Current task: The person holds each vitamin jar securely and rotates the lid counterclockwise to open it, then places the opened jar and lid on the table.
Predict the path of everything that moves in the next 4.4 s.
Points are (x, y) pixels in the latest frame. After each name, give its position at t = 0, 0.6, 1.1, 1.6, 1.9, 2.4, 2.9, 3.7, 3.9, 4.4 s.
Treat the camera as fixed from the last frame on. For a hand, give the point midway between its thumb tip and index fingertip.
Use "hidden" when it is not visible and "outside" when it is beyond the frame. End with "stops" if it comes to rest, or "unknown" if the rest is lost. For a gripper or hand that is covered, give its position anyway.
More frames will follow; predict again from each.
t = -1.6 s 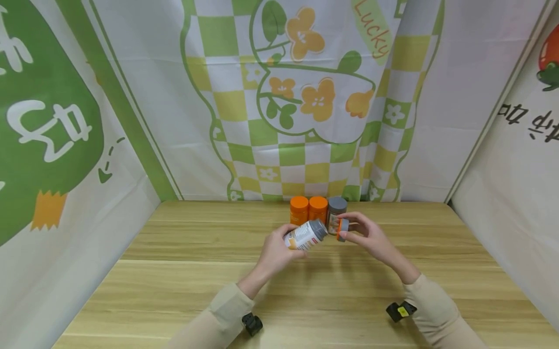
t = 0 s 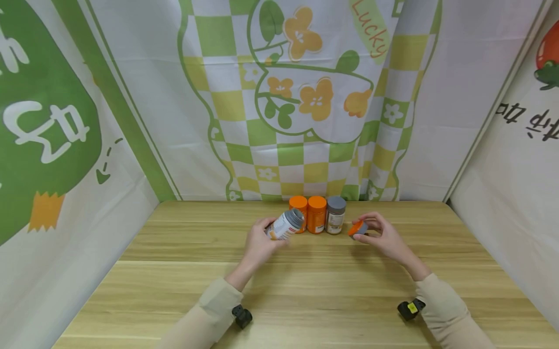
white-labelled jar with gray neck: (285, 225) (278, 222) (273, 220) (265, 219) (260, 217) (252, 216) (247, 213) (240, 212) stops
gray and orange lid: (358, 229) (364, 229) (367, 231) (371, 232) (375, 230) (378, 229) (381, 224) (386, 222) (388, 221) (392, 220)
left hand: (278, 229) (270, 227) (265, 225) (259, 223) (254, 221) (247, 220) (241, 217) (236, 214) stops
right hand: (349, 226) (353, 227) (353, 228) (357, 227) (360, 228) (363, 227) (367, 221) (370, 219) (372, 218) (376, 217)

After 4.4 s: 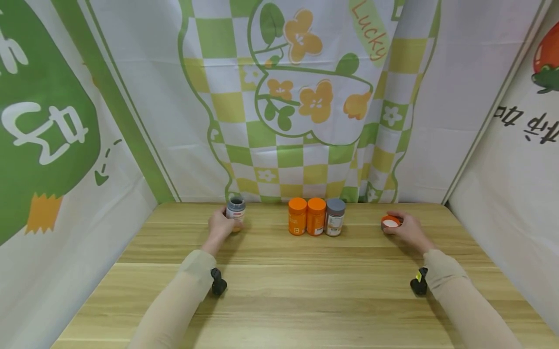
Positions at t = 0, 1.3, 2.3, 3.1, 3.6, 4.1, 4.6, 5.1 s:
left hand: (232, 216) (226, 215) (226, 215) (226, 215) (225, 215) (220, 213) (218, 216) (229, 221)
right hand: (376, 219) (380, 218) (381, 218) (382, 218) (382, 218) (386, 219) (391, 222) (394, 228)

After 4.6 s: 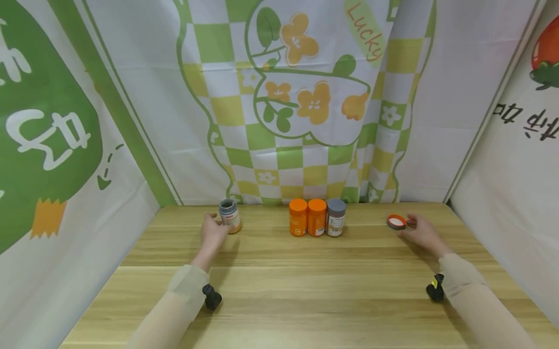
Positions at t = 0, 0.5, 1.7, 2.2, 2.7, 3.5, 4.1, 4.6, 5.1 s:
left hand: (219, 218) (230, 223) (256, 220) (264, 220) (271, 221) (279, 219) (286, 218) (291, 218) (291, 218)
right hand: (392, 222) (395, 228) (377, 235) (367, 237) (358, 239) (346, 241) (338, 241) stops

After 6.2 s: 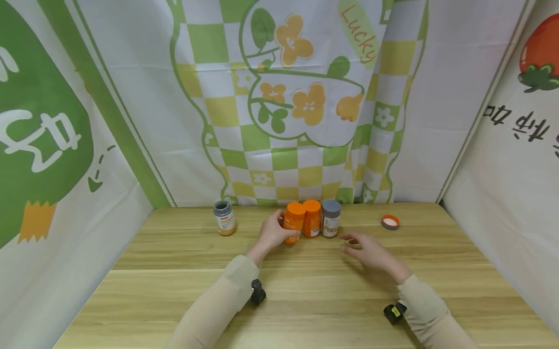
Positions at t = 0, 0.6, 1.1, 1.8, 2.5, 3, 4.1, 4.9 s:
orange vitamin jar with orange lid: (293, 222) (295, 225) (299, 229) (304, 236) (308, 239) (311, 241) (316, 246) (318, 247)
left hand: (287, 224) (286, 229) (289, 234) (293, 241) (296, 244) (301, 245) (307, 249) (308, 250)
right hand: (332, 240) (330, 240) (327, 239) (322, 238) (322, 232) (320, 230) stops

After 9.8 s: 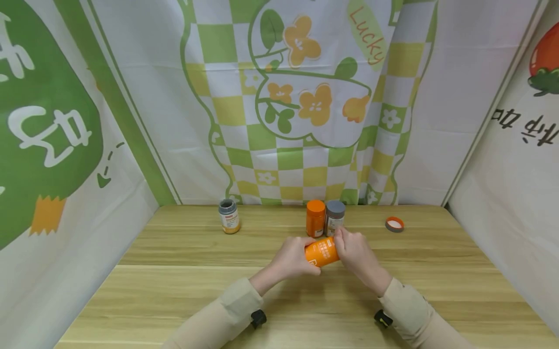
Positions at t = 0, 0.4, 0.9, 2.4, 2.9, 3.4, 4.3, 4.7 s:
left hand: (311, 257) (312, 260) (311, 261) (306, 251) stops

